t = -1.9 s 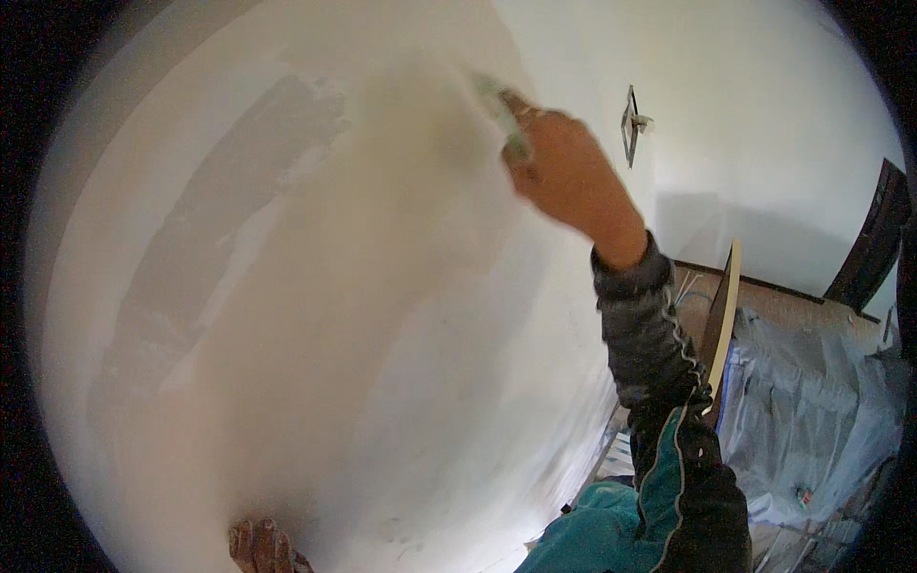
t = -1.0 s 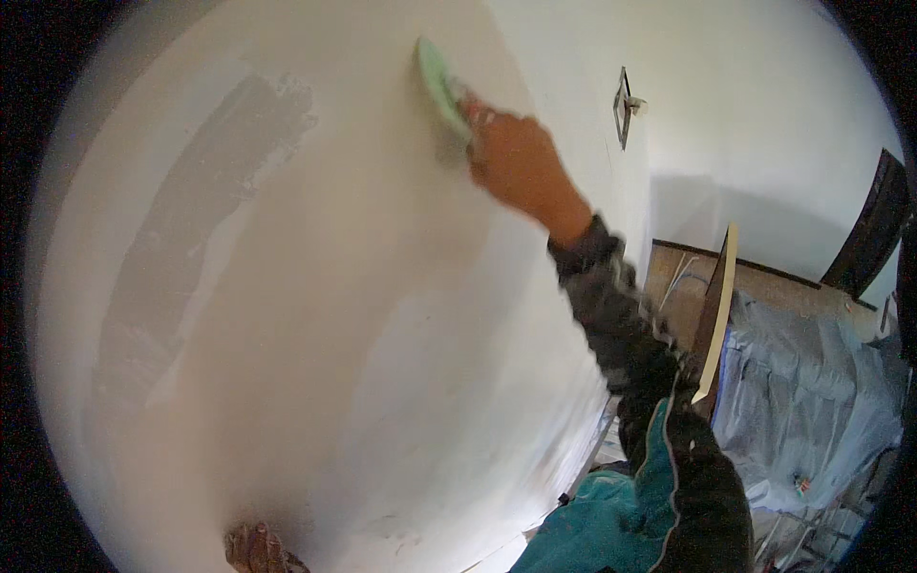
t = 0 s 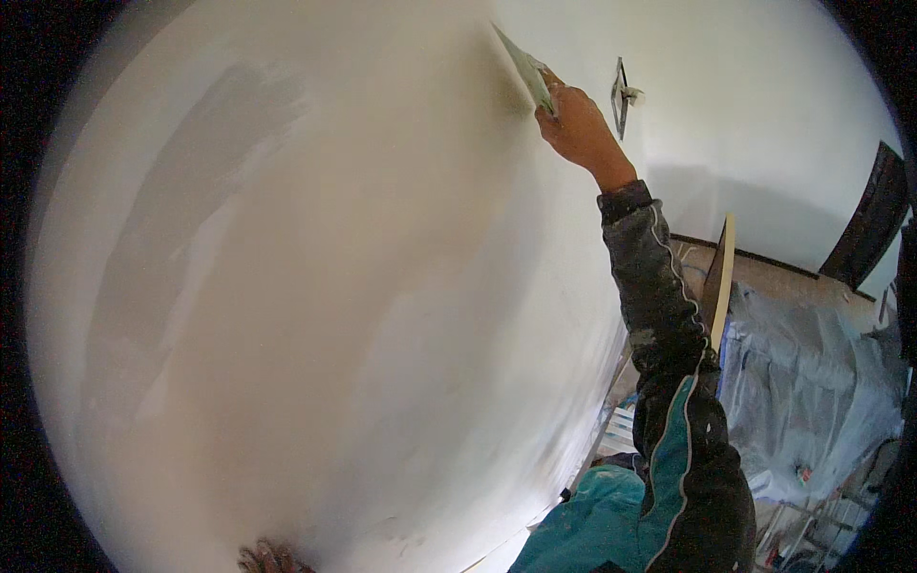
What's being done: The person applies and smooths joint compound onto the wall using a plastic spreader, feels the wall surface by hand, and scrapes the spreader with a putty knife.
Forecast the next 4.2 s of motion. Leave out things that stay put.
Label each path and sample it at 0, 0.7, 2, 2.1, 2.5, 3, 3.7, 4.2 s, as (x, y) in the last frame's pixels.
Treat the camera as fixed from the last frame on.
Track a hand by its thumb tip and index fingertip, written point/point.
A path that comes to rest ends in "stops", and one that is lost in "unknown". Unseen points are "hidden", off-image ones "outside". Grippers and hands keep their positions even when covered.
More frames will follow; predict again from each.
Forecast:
green plastic spreader: (526, 69) (532, 138) (530, 32) (533, 23) (497, 5) (423, 62) (516, 1) (489, 1)
left hand: (289, 560)/(283, 545) outside/(298, 565) outside outside outside (284, 565)/(270, 539) (277, 544)/(263, 516) (267, 450)/(264, 417)
right hand: (541, 113)/(550, 94) (546, 187)/(544, 150) (547, 53)/(536, 21) (547, 42)/(536, 15) (507, 61)/(510, 22) (473, 141)/(456, 76) (526, 24)/outside (507, 36)/(505, 8)

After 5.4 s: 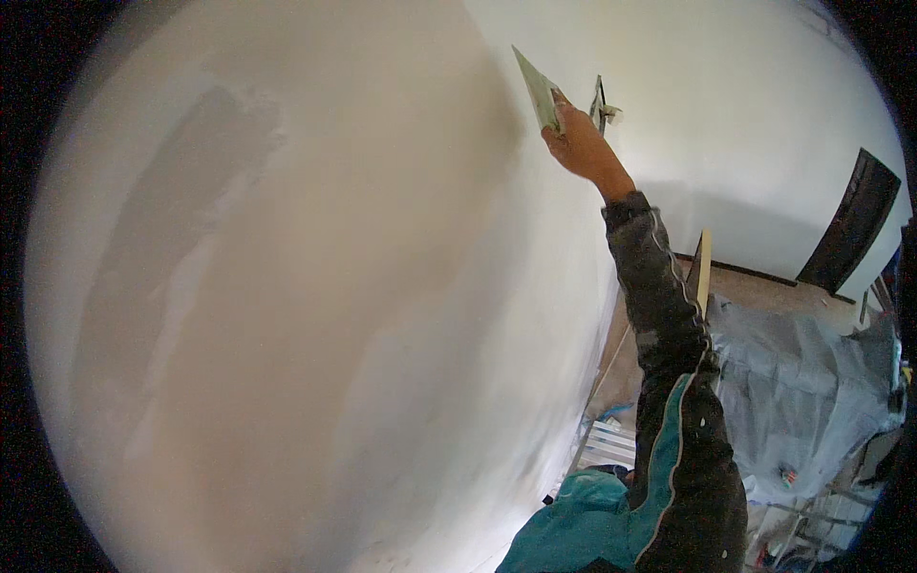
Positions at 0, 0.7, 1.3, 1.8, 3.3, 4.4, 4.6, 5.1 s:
green plastic spreader: (539, 92) (301, 323) (449, 207) (526, 133) outside outside outside outside
left hand: outside outside outside outside outside (296, 356)/(274, 327) (329, 260)/(312, 248) (390, 109)/(373, 112)
right hand: (544, 129)/(554, 96) (399, 423)/(369, 370) (468, 297)/(469, 248) (542, 175)/(550, 125) outside outside outside outside

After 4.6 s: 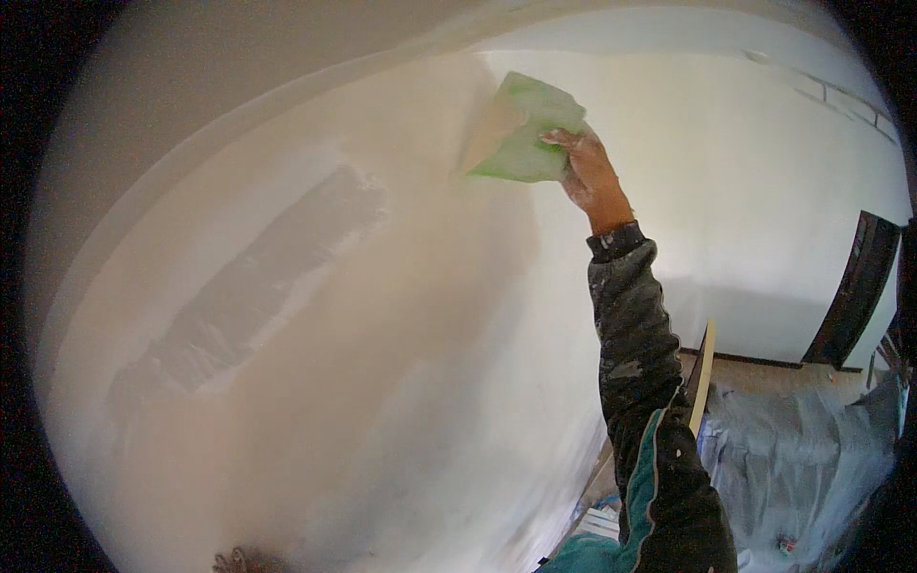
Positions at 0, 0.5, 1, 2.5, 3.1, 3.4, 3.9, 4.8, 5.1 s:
green plastic spreader: (521, 130) (472, 74) (480, 148) (495, 145) (567, 87) (571, 81) (545, 173) (544, 194) (613, 195)
left hand: outside/(254, 557) (320, 374)/(304, 366) unknown
right hand: (551, 131)/(544, 113) (498, 96)/(487, 78) (547, 223)/(515, 167) (566, 208)/(514, 105) (566, 88)/(561, 67) (576, 91)/(558, 68) (650, 243)/(597, 124) (538, 260)/(533, 175) (650, 250)/(627, 188)

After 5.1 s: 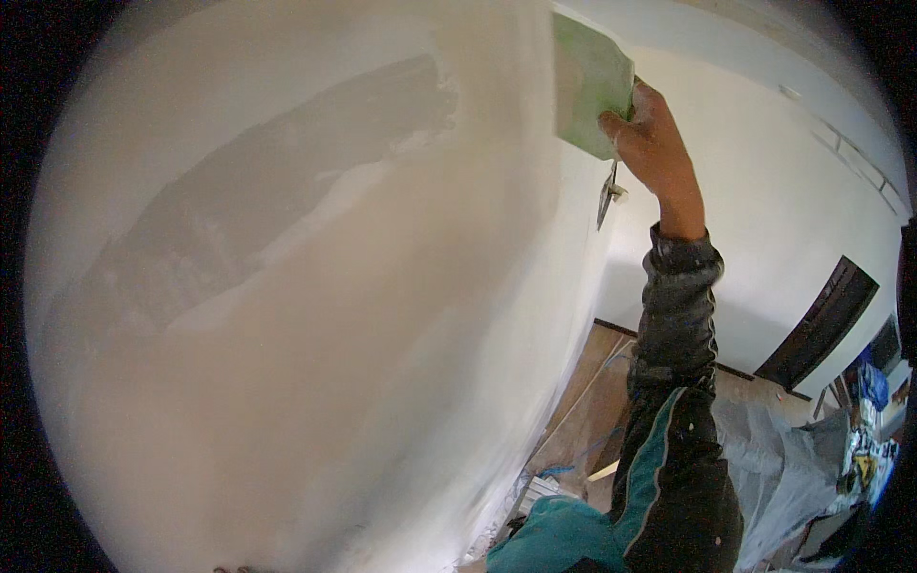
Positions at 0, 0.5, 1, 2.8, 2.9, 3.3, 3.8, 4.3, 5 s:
green plastic spreader: (587, 86) (565, 130) (568, 187) outside outside outside outside outside outside
left hand: outside/(240, 566) outside/(235, 562) outside/(235, 565) outside/(481, 572) outside outside outside outside outside
right hand: (607, 117)/(596, 86) (559, 150)/(571, 125) (576, 236)/(586, 199) outside/(496, 571) outside outside outside outside outside

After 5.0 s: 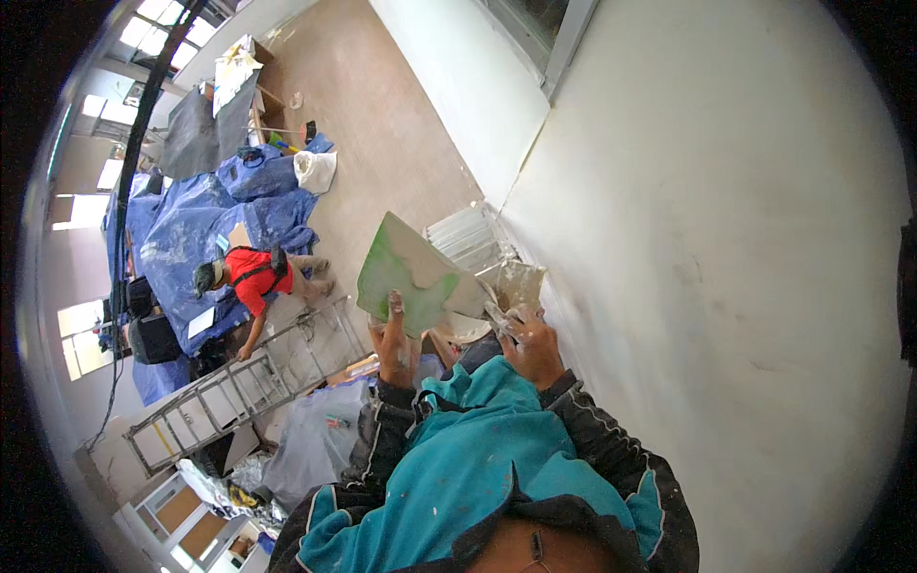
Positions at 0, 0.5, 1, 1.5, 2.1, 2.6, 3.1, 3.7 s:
green plastic spreader: (414, 275) (464, 318) (417, 276) (400, 306) (384, 309) (441, 332) (448, 329) (451, 326)
metal putty knife: (491, 307) (484, 263) (460, 304) (493, 283) (487, 289) (476, 288) (477, 276) (487, 262)
left hand: (400, 304)/(393, 284) (460, 334)/(458, 317) (413, 320)/(409, 301) (379, 327)/(382, 313) (360, 324)/(372, 309) (418, 340)/(430, 327) (424, 334)/(436, 324) (426, 330)/(439, 322)
right hand: (503, 334)/(496, 312) (509, 298)/(503, 270) (497, 329)/(486, 304) (518, 301)/(521, 271) (516, 306)/(512, 293) (510, 289)/(492, 281) (510, 271)/(495, 267) (518, 270)/(508, 262)

